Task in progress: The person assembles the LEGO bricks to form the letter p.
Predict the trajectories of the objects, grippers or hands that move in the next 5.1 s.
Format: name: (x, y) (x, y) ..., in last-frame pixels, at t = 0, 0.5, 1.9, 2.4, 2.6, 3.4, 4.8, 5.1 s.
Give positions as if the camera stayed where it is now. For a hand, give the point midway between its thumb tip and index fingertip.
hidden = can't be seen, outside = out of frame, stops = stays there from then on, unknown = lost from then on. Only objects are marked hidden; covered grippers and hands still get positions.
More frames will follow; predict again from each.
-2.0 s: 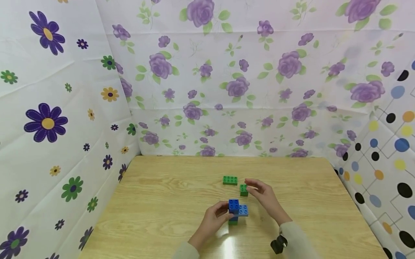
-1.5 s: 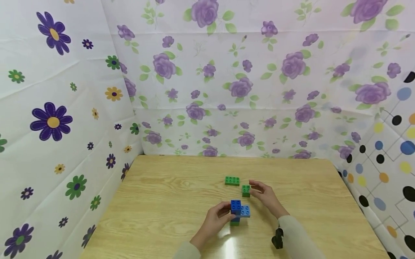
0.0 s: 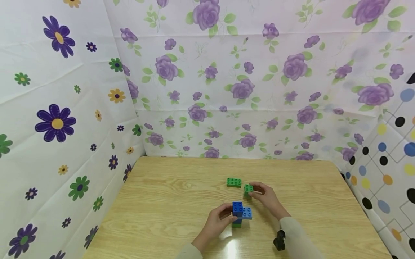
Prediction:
small square green brick: (248, 190) (250, 191) (256, 201) (255, 207) (254, 208) stops
right hand: (246, 186) (247, 187) (254, 195) (254, 201) (253, 203) (250, 205) (250, 187) (246, 182)

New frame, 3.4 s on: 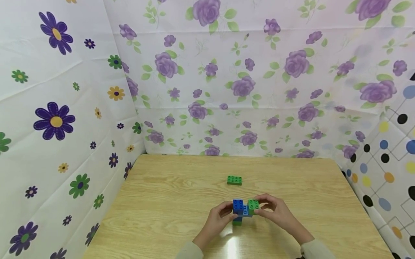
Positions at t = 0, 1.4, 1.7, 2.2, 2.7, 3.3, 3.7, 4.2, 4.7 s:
right hand: (251, 202) (250, 185) (247, 180) (243, 176) (238, 176) (237, 178) (234, 178) stops

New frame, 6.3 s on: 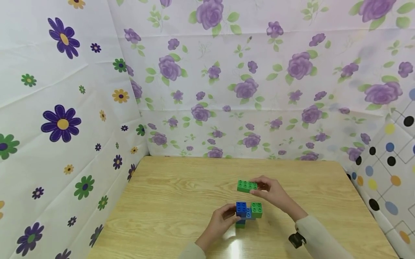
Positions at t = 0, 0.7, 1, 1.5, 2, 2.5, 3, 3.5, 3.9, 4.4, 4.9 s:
long flat green brick: (247, 186) (246, 199) (247, 203) stops
right hand: (246, 185) (246, 197) (247, 200) (246, 202) (246, 202) (245, 201) (244, 201) (244, 201) (245, 201) (250, 203) (250, 203)

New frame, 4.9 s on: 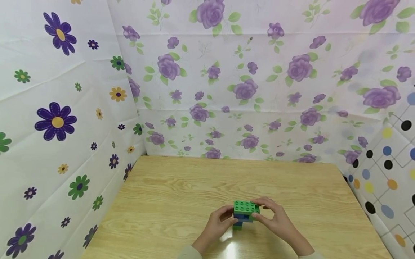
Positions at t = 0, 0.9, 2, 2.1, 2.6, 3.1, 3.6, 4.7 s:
small square green brick: (256, 212) (256, 212) (254, 209) (253, 208) (249, 202) (244, 195) (242, 194) hidden
long flat green brick: (244, 207) (244, 207) (243, 202) (242, 200) (240, 192) (235, 185) (234, 184) hidden
blue and green brick stack: (239, 219) (239, 218) (237, 216) (236, 216) (234, 211) (230, 207) (229, 206) hidden
left hand: (234, 211) (234, 211) (230, 205) (230, 203) (227, 197) (223, 192) (223, 191) unknown
right hand: (248, 205) (252, 205) (252, 204) (252, 203) (249, 195) (244, 188) (242, 188) unknown

